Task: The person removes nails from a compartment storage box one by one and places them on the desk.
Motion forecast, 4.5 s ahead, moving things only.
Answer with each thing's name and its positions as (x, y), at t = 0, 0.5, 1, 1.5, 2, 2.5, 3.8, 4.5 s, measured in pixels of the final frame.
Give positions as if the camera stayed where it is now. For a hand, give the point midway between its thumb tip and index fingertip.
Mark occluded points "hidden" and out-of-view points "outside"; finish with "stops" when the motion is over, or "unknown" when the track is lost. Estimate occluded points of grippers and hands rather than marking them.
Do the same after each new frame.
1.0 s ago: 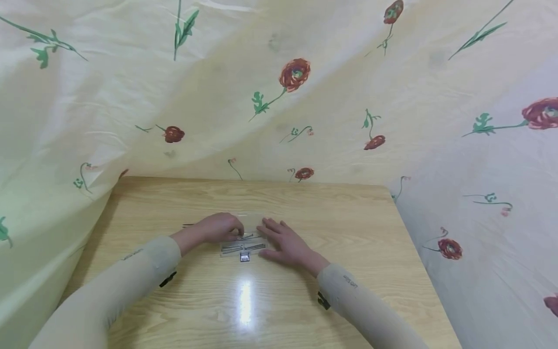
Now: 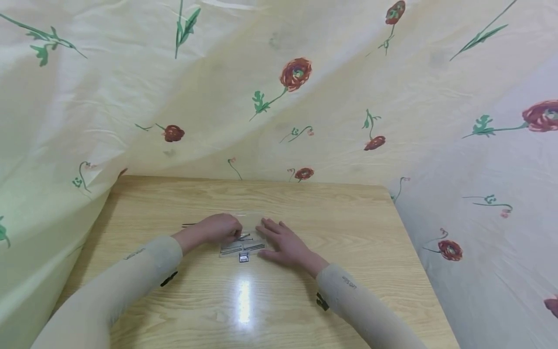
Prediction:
dark metal nail: hidden (242, 233) (229, 230) (215, 227) (192, 233) (192, 243) hidden hidden
left hand: (245, 239) (239, 234) (240, 231) (215, 227) (194, 240) (192, 244) (231, 235) (251, 235)

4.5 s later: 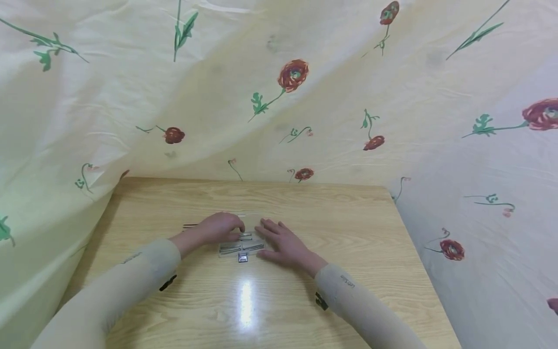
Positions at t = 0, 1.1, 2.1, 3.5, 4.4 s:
dark metal nail: hidden hidden (238, 234) (191, 247) (192, 248)
left hand: (250, 235) (251, 240) (243, 236) (195, 248) (194, 249)

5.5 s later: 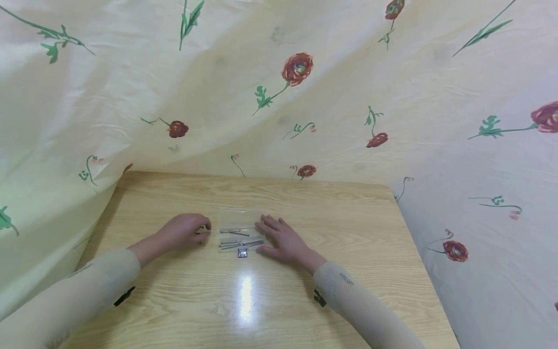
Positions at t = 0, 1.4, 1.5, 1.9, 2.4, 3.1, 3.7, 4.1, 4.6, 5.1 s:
dark metal nail: hidden hidden hidden hidden hidden (239, 225) (230, 211) (211, 220) (192, 239) (192, 251)
left hand: (217, 233) (251, 235) (250, 236) (250, 235) (248, 235) (247, 228) (239, 214) (219, 222) (203, 242) (199, 252)

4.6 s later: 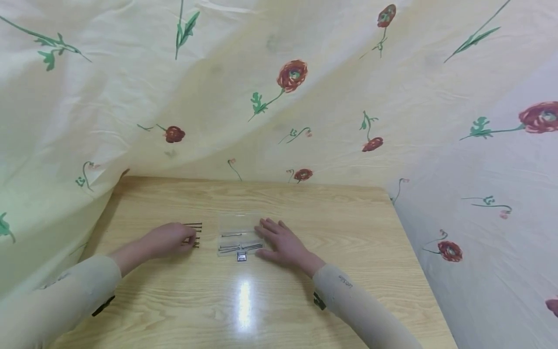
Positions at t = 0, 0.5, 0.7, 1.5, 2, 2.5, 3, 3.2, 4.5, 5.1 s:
dark metal nail: (189, 243) (189, 255) stops
left hand: (200, 246) (196, 257) (196, 256) (213, 244) (237, 238) (238, 239) (238, 237) (238, 237) (233, 235) (234, 236)

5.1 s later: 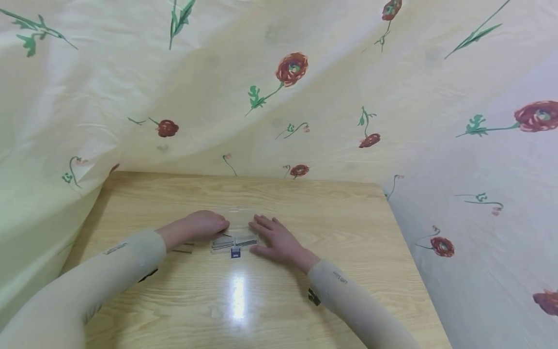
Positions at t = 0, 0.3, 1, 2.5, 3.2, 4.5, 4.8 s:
dark metal nail: (224, 235) (226, 230) (199, 227) hidden (181, 258) stops
left hand: (230, 233) (232, 231) (205, 229) (196, 248) (244, 231) stops

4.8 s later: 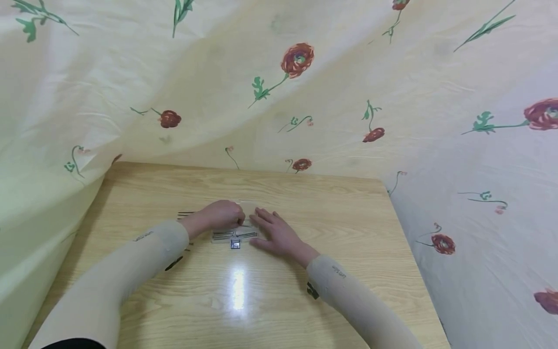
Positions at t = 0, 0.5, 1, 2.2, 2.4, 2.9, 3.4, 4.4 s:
dark metal nail: hidden (239, 226) (243, 227) (187, 233) (179, 247) (179, 258) stops
left hand: (248, 225) (247, 224) (248, 223) (190, 237) (184, 248) (180, 258) (181, 256) (229, 236)

